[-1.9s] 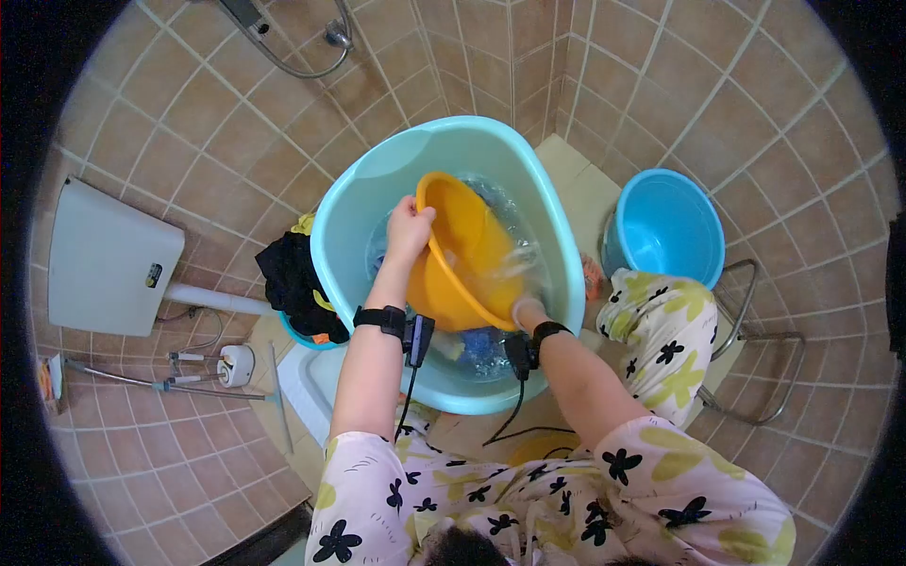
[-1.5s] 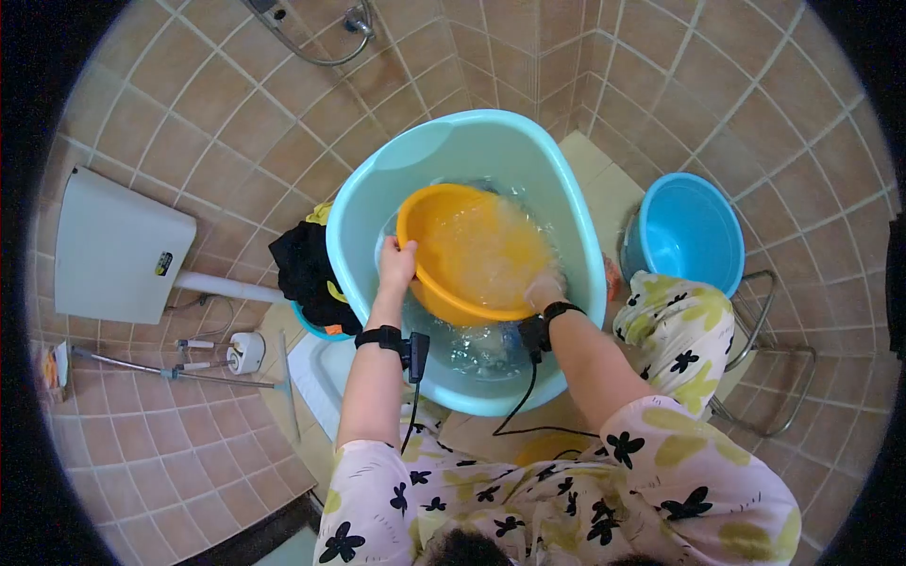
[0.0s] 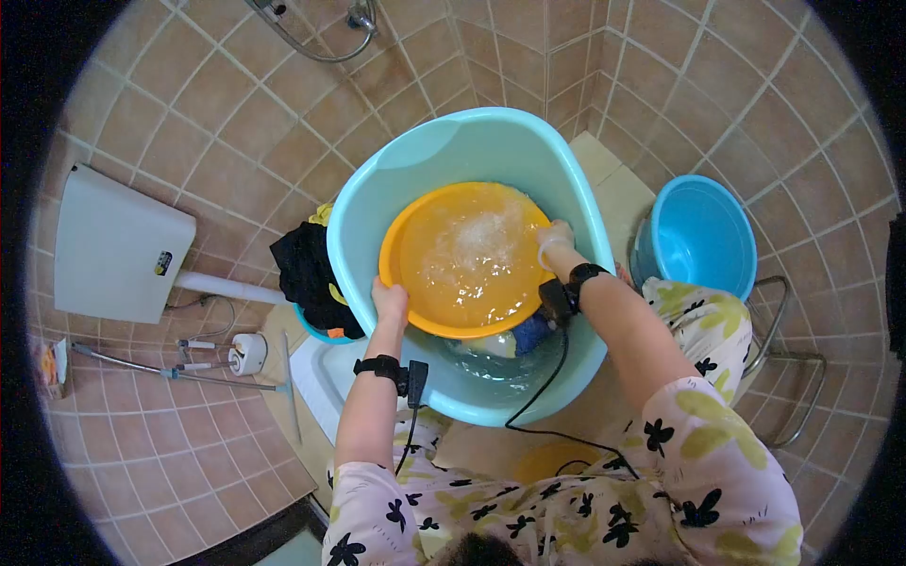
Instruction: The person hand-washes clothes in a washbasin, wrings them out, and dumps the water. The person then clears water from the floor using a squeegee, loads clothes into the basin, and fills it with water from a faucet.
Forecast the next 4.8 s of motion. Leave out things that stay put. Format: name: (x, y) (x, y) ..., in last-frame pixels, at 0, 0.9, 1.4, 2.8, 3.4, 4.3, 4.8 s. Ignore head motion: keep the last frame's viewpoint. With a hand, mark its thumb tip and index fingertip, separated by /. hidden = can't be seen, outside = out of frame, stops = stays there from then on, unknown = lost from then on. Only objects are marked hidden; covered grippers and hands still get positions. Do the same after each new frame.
orange plastic basin: (467, 259) (540, 294) (632, 256) (549, 262) (462, 316) (285, 386) (419, 190)
left hand: (402, 285)/(396, 271) (408, 303)/(407, 270) (546, 231)/(547, 217) (480, 303)/(483, 295) (448, 357)/(462, 354) (360, 362)/(375, 356) (371, 317)/(363, 291)
right hand: (542, 230)/(550, 228) (653, 287)/(655, 279) (710, 269)/(707, 263) (652, 212)/(658, 205) (504, 256)/(505, 223) (326, 562)/outside (748, 261)/(740, 224)

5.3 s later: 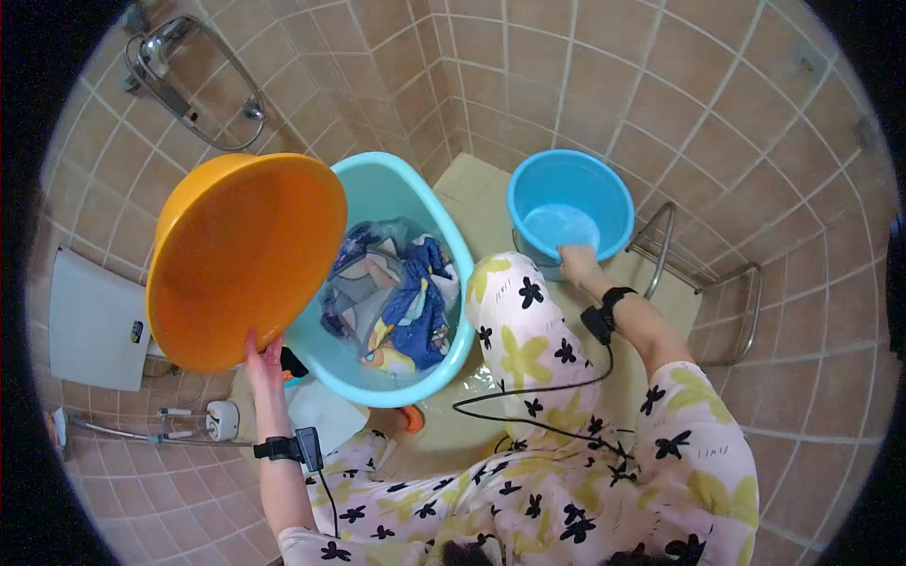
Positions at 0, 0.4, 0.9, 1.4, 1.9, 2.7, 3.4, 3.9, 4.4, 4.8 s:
orange plastic basin: (246, 260) (265, 262) (279, 256) (274, 279) (278, 269) (322, 235) (516, 153) (537, 192) (572, 200) (572, 200)
blue plastic bucket: (569, 209) (541, 243) (523, 209) (523, 135) (570, 194) (521, 204) (477, 206) stops
blue and grey patterned garment: (392, 297) (392, 297) (392, 297) (392, 297) (392, 297) (392, 297) (392, 297) (392, 297) (392, 297) (374, 300)
left hand: (249, 332)/(251, 323) (254, 338)/(256, 329) (261, 317)/(260, 304) (260, 339)/(264, 325) (266, 340)/(268, 332) (308, 323)/(310, 316) (466, 224)/(470, 227) (325, 363)/(333, 362) (307, 355)/(314, 352) (311, 298)/(317, 295)
right hand: (566, 265)/(564, 257) (583, 201)/(586, 204) (586, 232)/(584, 231) (601, 211)/(596, 193) (584, 178)/(592, 173) (540, 260)/(547, 251) (579, 205)/(583, 197) (585, 228)/(591, 222) (353, 229)/(365, 195) (341, 287)/(319, 267)

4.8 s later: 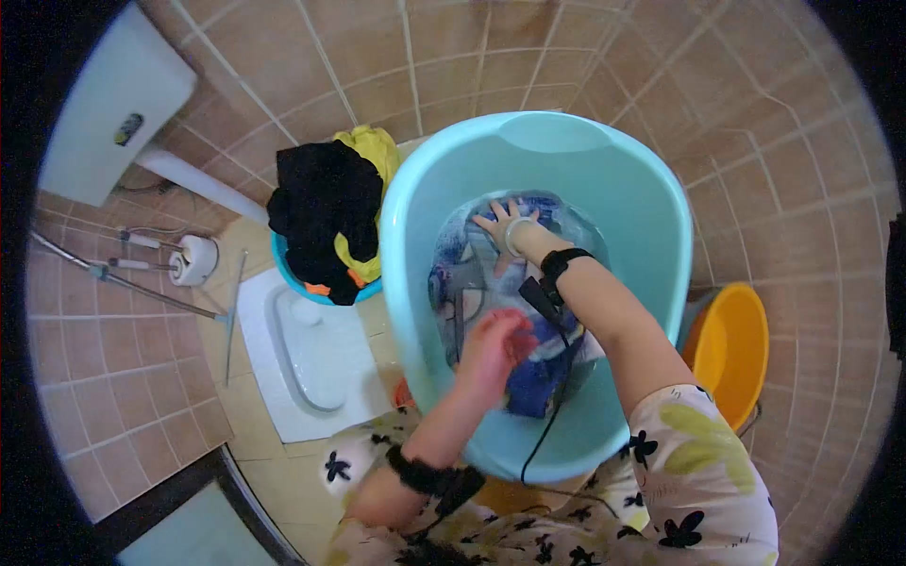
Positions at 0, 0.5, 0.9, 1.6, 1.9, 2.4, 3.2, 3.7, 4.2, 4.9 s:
blue and grey patterned garment: (503, 290) (518, 322) (541, 323) (542, 301) (533, 298) (520, 332) (591, 302) (553, 308) (525, 289) (518, 291)
left hand: (505, 314)/(513, 311) (495, 333)/(497, 337) (536, 347)/(543, 373) (572, 305)/(542, 319) (553, 359)/(514, 296) (500, 334)/(482, 310) (649, 292)/(687, 312) (565, 320)/(569, 328) (532, 328)/(500, 285) (526, 333)/(517, 323)
right hand: (502, 273)/(480, 214) (551, 318)/(554, 297) (620, 400)/(614, 369) (589, 312)/(598, 308) (587, 298)/(593, 243) (561, 319)/(561, 286) (683, 419)/(687, 394) (596, 289)/(600, 289) (564, 311)/(561, 263) (584, 336)/(586, 320)

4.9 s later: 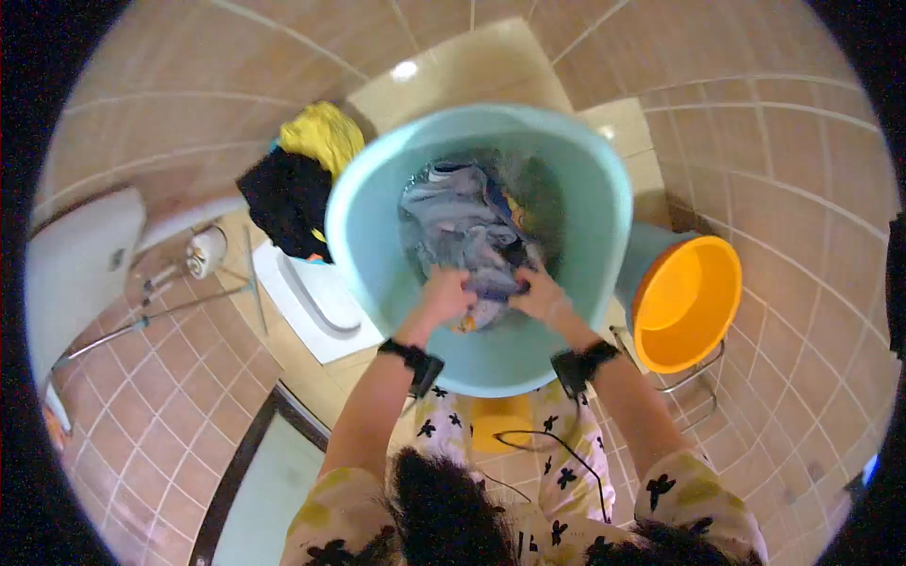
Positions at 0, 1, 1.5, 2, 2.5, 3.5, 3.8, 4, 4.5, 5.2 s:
blue and grey patterned garment: (471, 241) hidden (494, 229) (490, 218) hidden (486, 257) (481, 246) (476, 252) hidden hidden

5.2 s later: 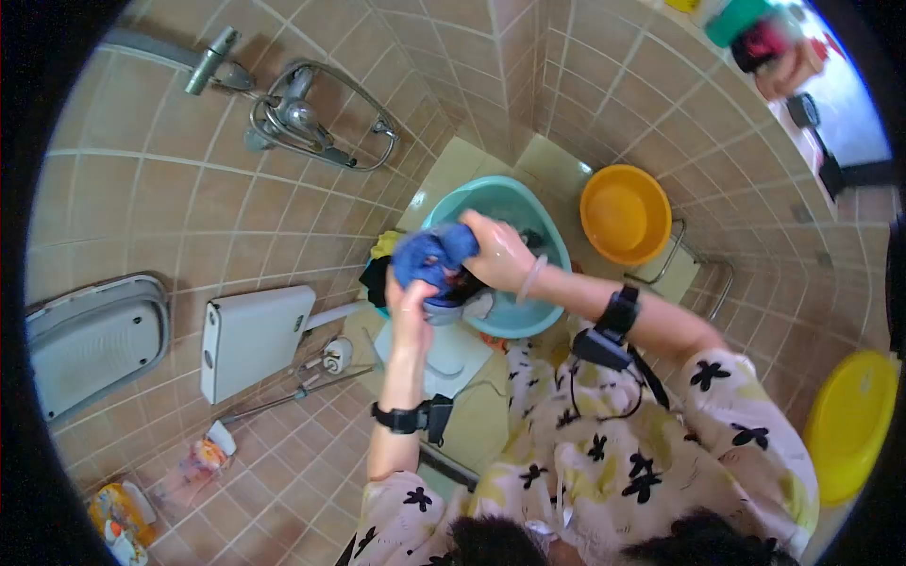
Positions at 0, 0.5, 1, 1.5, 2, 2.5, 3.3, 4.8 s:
blue and grey patterned garment: (436, 263) (485, 246) (487, 251) (378, 301) (335, 325) (477, 242) (479, 249) (482, 239)
left hand: (430, 287)/(422, 256) (491, 266)/(475, 259) (471, 262)/(464, 258) (311, 334)/(302, 322) (259, 335)/(245, 299) (478, 261)/(464, 252) (450, 261)/(450, 261) (493, 253)/(483, 239)
right hand: (470, 254)/(466, 232) (503, 258)/(504, 236) (507, 244)/(508, 243) (497, 228)/(476, 222) (400, 255)/(345, 200) (503, 252)/(499, 237) (525, 232)/(516, 232) (502, 252)/(489, 237)

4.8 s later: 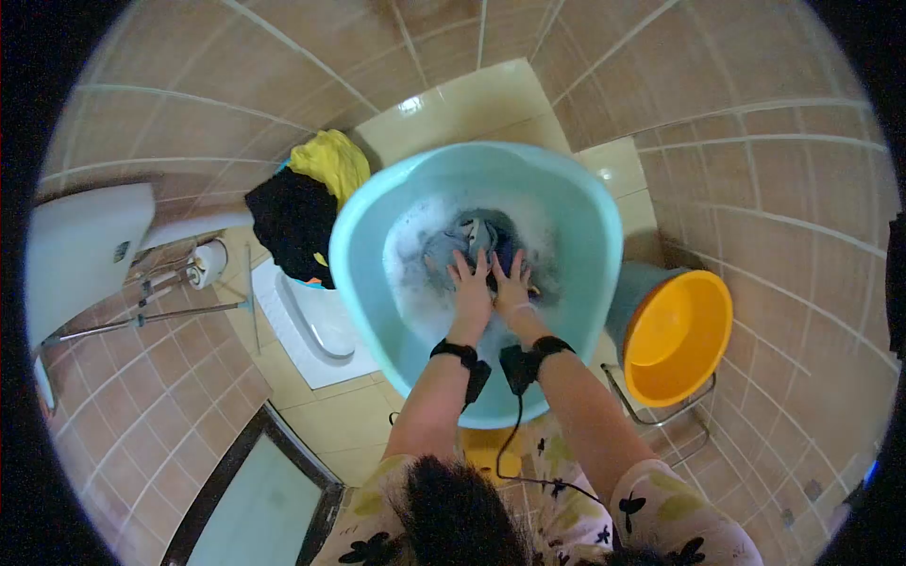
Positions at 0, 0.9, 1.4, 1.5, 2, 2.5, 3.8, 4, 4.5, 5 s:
blue and grey patterned garment: (478, 248) hidden hidden hidden (447, 370) (478, 255) hidden hidden (475, 274) (484, 255)

